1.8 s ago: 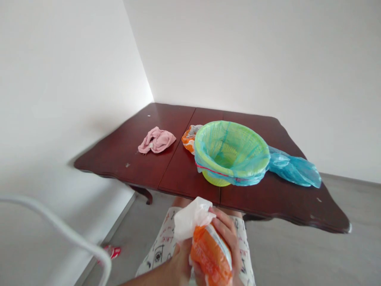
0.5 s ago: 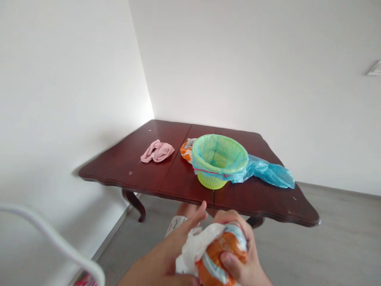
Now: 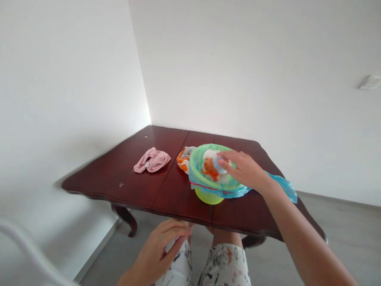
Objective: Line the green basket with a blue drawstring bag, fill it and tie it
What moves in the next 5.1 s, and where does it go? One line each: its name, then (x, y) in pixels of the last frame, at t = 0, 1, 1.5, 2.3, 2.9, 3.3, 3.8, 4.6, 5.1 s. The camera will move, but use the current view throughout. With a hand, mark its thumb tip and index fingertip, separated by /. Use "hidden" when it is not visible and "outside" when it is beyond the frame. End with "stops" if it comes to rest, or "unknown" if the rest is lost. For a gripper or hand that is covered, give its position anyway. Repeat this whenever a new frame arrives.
crumpled orange and white plastic bag: (213, 165) (216, 177) (216, 177) (216, 177) (216, 177) (215, 178) hidden hidden hidden
blue drawstring bag: (217, 175) (222, 172) (221, 173) (217, 177) (221, 173) (222, 154) (223, 181) (212, 189) (221, 170)
left hand: (183, 238)/(192, 234) (192, 178)/(192, 180) (196, 170)/(190, 173) (206, 161)/(199, 168) (190, 155)/(196, 151) (199, 132)/(191, 127) (179, 173)/(171, 176) (165, 180)/(153, 194) (154, 136)/(150, 122)
right hand: (222, 157)/(222, 153) (250, 195)/(251, 196) (243, 186)/(247, 192) (237, 187)/(242, 194) (252, 170)/(259, 175) (267, 138)/(268, 136) (273, 197)/(276, 195) (264, 207)/(262, 215) (324, 187)/(323, 174)

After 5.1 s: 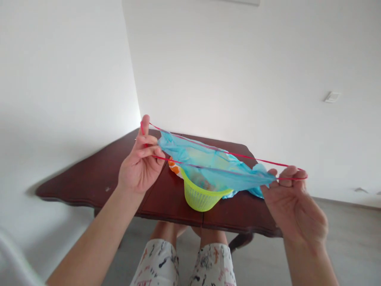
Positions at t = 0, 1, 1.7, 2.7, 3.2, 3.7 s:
blue drawstring bag: (211, 167) (219, 165) (208, 193) (211, 186) (205, 173) (217, 196)
left hand: (149, 137)/(146, 124) (173, 121)/(182, 114) (229, 162)/(235, 147) (228, 176)/(220, 174) (237, 205)/(233, 203) (226, 169)/(229, 189)
right hand: (295, 180)/(293, 169) (281, 147)/(306, 123) (214, 158)/(214, 160) (229, 179)/(230, 202) (225, 172)/(222, 192) (231, 173)/(226, 170)

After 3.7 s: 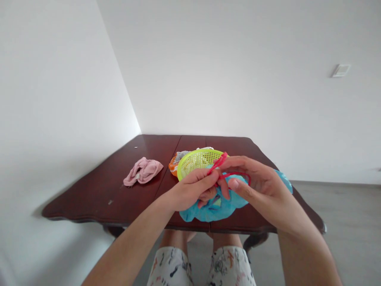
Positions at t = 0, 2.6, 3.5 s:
blue drawstring bag: (213, 207) (206, 174) (234, 142)
left hand: (221, 172)/(229, 194) (197, 211)/(196, 194) (182, 187)/(187, 187)

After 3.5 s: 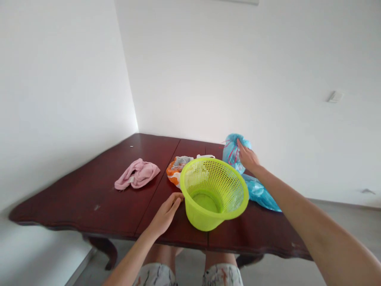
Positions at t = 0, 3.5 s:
blue drawstring bag: (236, 153) (242, 162)
left hand: (181, 198)/(186, 198) (208, 207)/(188, 181)

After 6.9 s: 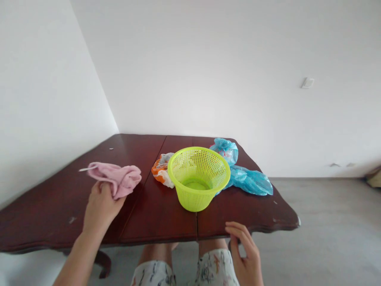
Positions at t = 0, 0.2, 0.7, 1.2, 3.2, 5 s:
blue drawstring bag: (250, 180) (250, 180) (246, 184) (254, 267) hidden outside
pink cloth: (116, 178) (130, 178) (128, 182) stops
left hand: (126, 193)/(119, 182) (128, 194)/(121, 180) (118, 209)/(119, 203) (203, 231)/(208, 227) unknown
right hand: (233, 237)/(226, 231) (245, 218)/(245, 204) (246, 200)/(244, 196) (218, 277)/outside outside outside

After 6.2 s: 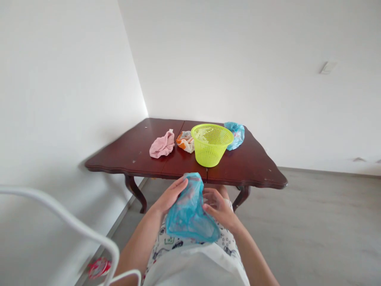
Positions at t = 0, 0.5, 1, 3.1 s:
blue drawstring bag: (190, 211) (200, 196) (207, 194) (201, 179)
left hand: (188, 180)/(193, 181) (174, 184)/(181, 175) (180, 181)/(182, 176) (187, 174)/(208, 176)
right hand: (204, 203)/(205, 192) (228, 186)/(232, 196) unknown

